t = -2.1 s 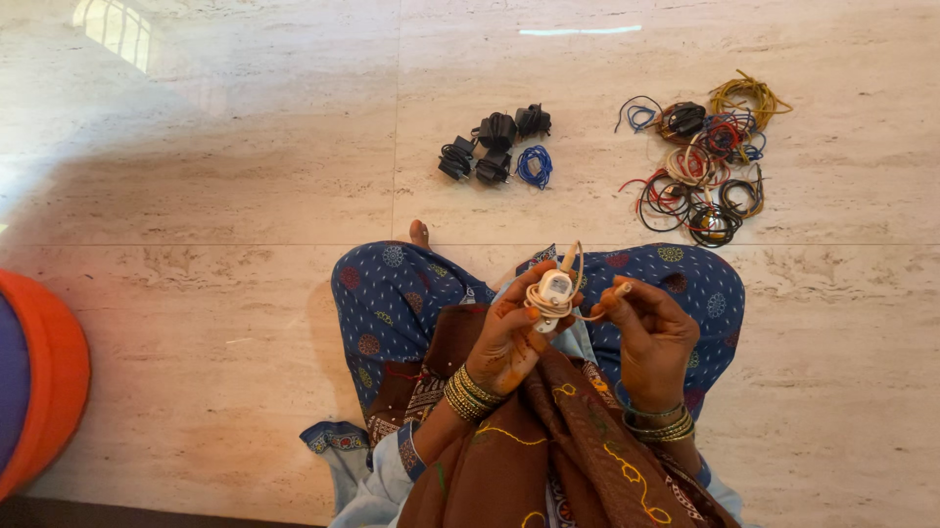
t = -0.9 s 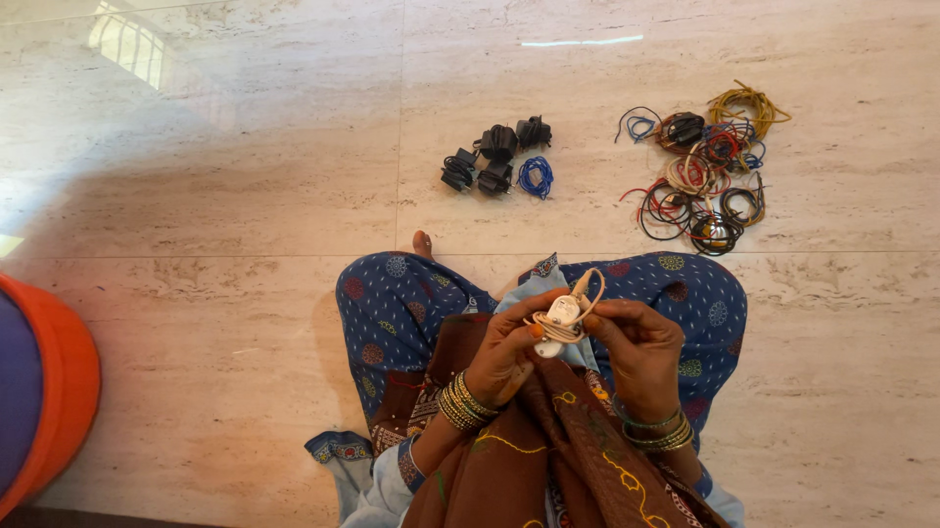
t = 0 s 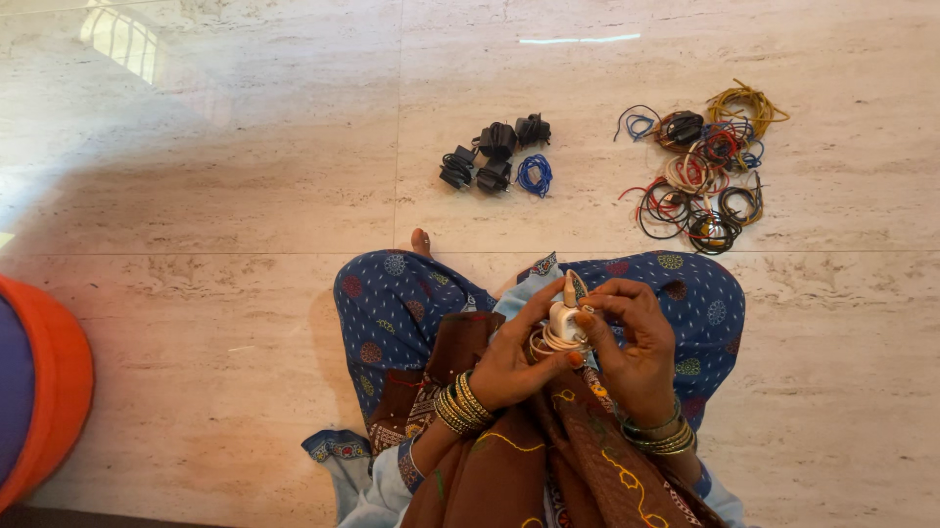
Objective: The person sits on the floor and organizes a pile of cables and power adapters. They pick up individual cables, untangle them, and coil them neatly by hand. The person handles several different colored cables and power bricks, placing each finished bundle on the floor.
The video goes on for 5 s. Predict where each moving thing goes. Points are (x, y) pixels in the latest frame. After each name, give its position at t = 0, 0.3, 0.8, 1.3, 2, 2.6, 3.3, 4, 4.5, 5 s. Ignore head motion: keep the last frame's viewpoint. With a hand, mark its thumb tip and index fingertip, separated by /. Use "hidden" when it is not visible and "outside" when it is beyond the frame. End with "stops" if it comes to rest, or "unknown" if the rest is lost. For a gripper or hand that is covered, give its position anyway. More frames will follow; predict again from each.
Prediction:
white charger with cable: (566, 324) (555, 310) (559, 303) (551, 293) (521, 276) (516, 197) (517, 177) stops
left hand: (575, 362)/(563, 283) (573, 341)/(559, 279) (577, 333)/(558, 272) (573, 319)/(552, 264) (504, 280)/(506, 264) (518, 205)/(511, 183) (529, 227)/(520, 213) (542, 244)/(539, 235) (541, 246)/(537, 239) (538, 251)/(535, 247)
right hand: (585, 319)/(587, 303) (581, 335)/(586, 324) (611, 315)/(617, 304) (596, 302)/(596, 287) (516, 301)/(532, 248) (514, 211)/(527, 184) (571, 198)/(586, 180) (658, 125)/(717, 85) (679, 148)/(704, 120) (658, 142)/(704, 112)

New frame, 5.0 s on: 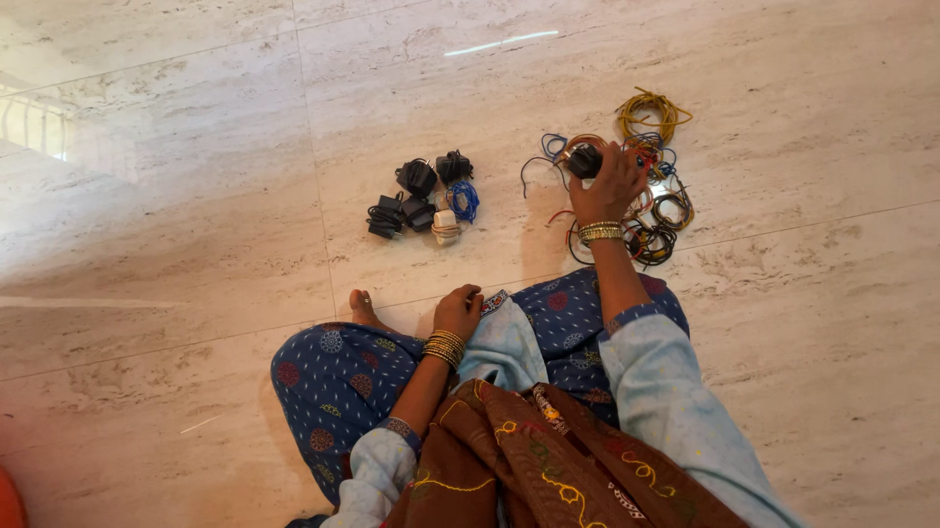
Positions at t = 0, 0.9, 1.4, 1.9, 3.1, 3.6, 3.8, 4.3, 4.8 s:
black power adapter with cord: (583, 160) (477, 333) (482, 327) (477, 335) (484, 333) (475, 334) (469, 334) (459, 366) (453, 374)
left hand: (481, 296)/(478, 291) (472, 343)/(472, 314) (475, 337)/(473, 314) (466, 339)/(472, 320) (486, 351)/(477, 329) (463, 334)/(462, 317) (458, 331)/(460, 315) (454, 341)/(471, 329) (460, 340)/(466, 332)
right hand: (575, 172)/(611, 139) (487, 348)/(487, 325) (491, 344)/(490, 323) (493, 347)/(488, 322) (500, 335)/(497, 328) (497, 340)/(489, 328) (497, 345)/(496, 334) (525, 350)/(523, 338) (704, 318)/(706, 316)

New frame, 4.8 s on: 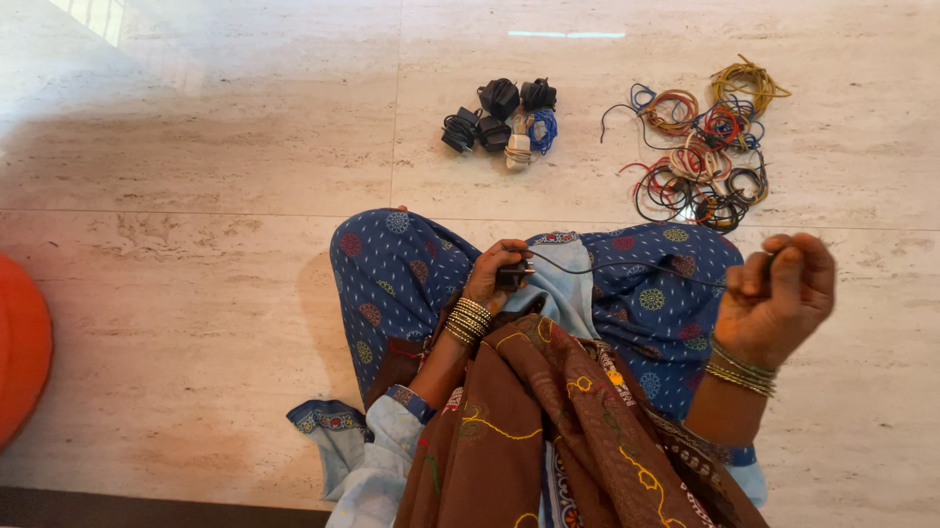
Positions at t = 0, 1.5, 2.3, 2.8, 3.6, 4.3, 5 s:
black power adapter with cord: (510, 276) (554, 284) (539, 281) (520, 252) (565, 285) (602, 277) (579, 261)
left hand: (514, 254)/(521, 248) (541, 285)/(554, 268) (540, 275)/(549, 265) (502, 239)/(522, 232) (560, 298)/(570, 271) (537, 266)/(552, 269) (582, 275)/(575, 263)
right hand: (793, 251)/(796, 248) (865, 277)/(871, 272) (555, 293)/(556, 259) (597, 272)/(597, 266) (600, 285)/(596, 278) (812, 281)/(800, 284) outside/(923, 342)

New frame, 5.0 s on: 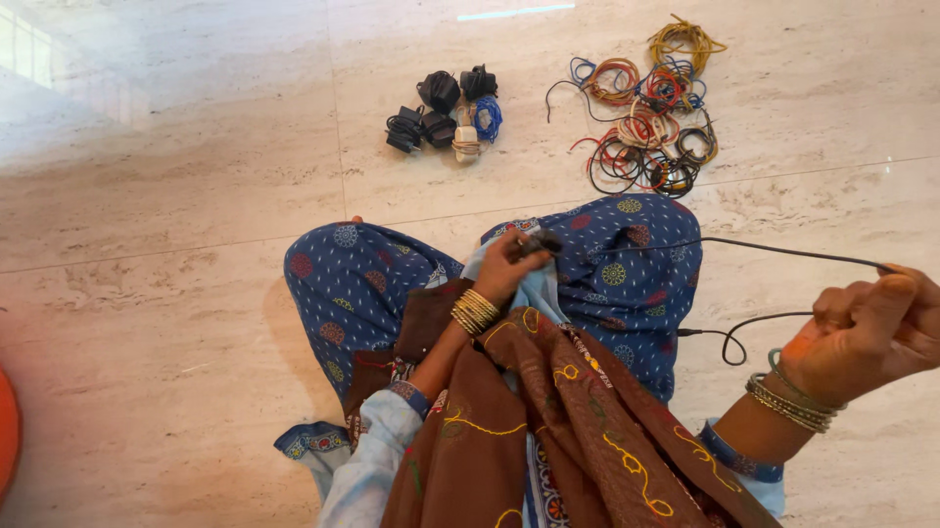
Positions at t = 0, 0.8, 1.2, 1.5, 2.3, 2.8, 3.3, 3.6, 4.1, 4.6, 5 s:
black power adapter with cord: (536, 245) (393, 212) (460, 226) (501, 247) (394, 237) (254, 261) (406, 291) (512, 321) (351, 289) (250, 303) (296, 286)
left hand: (545, 258)/(538, 246) (396, 212)/(398, 196) (460, 227)/(460, 214) (505, 254)/(499, 237) (386, 239)/(392, 224) (237, 266)/(248, 256) (417, 303)/(434, 257) (538, 336)/(542, 284) (330, 267)/(362, 265) (216, 289)/(248, 279) (268, 267)/(298, 250)
right hand: (904, 269)/(869, 282) (912, 285)/(883, 293) (842, 261)/(863, 252) (583, 258)/(597, 221) (584, 284)/(572, 292) (684, 262)/(674, 259) (598, 258)/(596, 245) (525, 312)/(528, 300) (572, 295)/(566, 291) (606, 275)/(598, 272) (679, 247)/(667, 247)

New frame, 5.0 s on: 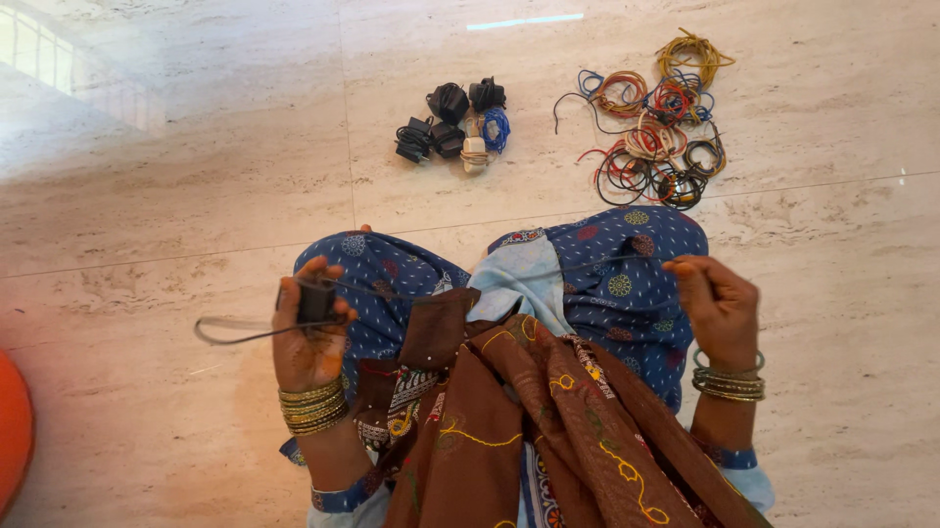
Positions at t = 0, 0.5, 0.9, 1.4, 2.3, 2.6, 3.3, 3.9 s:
black power adapter with cord: (310, 301) (283, 303) (269, 310) (508, 288) (459, 271) (523, 285) (531, 284) (542, 292)
left hand: (283, 282)/(312, 265) (273, 291)/(273, 280) (268, 303)/(249, 289) (514, 298)/(502, 268) (450, 271)/(445, 252) (514, 306)/(515, 271) (535, 290)/(530, 266) (523, 300)/(536, 275)
right hand: (684, 264)/(672, 264) (867, 317)/(850, 309) (815, 303)/(825, 293) (522, 333)/(545, 249) (588, 297)/(577, 292) (624, 252)/(615, 250) (524, 349)/(535, 347) (559, 283)/(550, 286)

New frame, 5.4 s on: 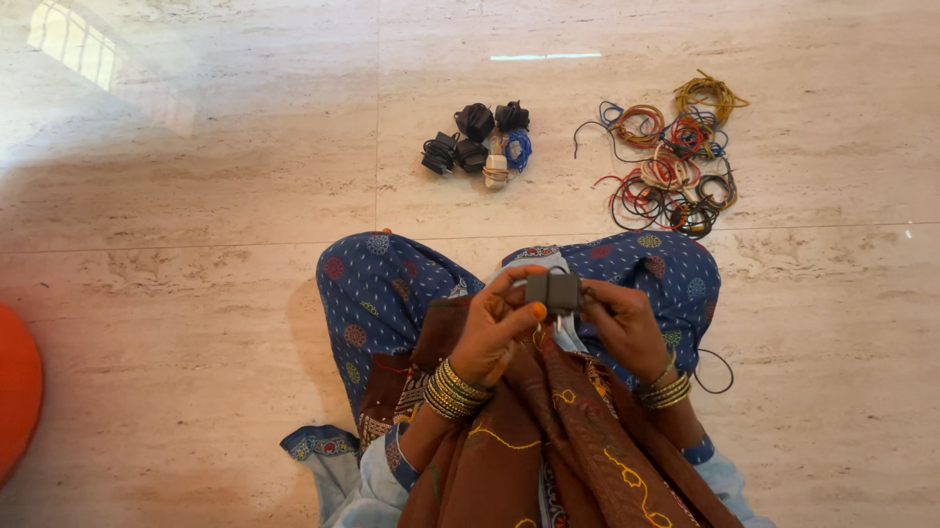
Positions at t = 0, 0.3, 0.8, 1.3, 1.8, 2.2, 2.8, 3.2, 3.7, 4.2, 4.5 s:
black power adapter with cord: (552, 292) (535, 270) (575, 324) (532, 267) (517, 275) (565, 325) (518, 269) (540, 301) (548, 302) (520, 274) (499, 261)
left hand: (538, 309)/(542, 274) (535, 292)/(521, 252) (556, 343)/(571, 300) (533, 287)/(519, 247) (520, 292)/(515, 251) (546, 340)/(556, 294) (523, 288)/(505, 253) (536, 318)/(536, 280) (531, 316)/(536, 280) (523, 292)/(504, 257) (506, 276)/(485, 247)
right hand: (578, 300)/(564, 283) (542, 351)/(532, 316) (596, 304)/(596, 295) (542, 318)/(537, 297) (554, 326)/(556, 311) (578, 254)/(573, 250) (536, 335)/(527, 320) (588, 308)/(592, 298) (564, 269)/(558, 270) (541, 312)/(534, 306) (538, 334)/(530, 317)

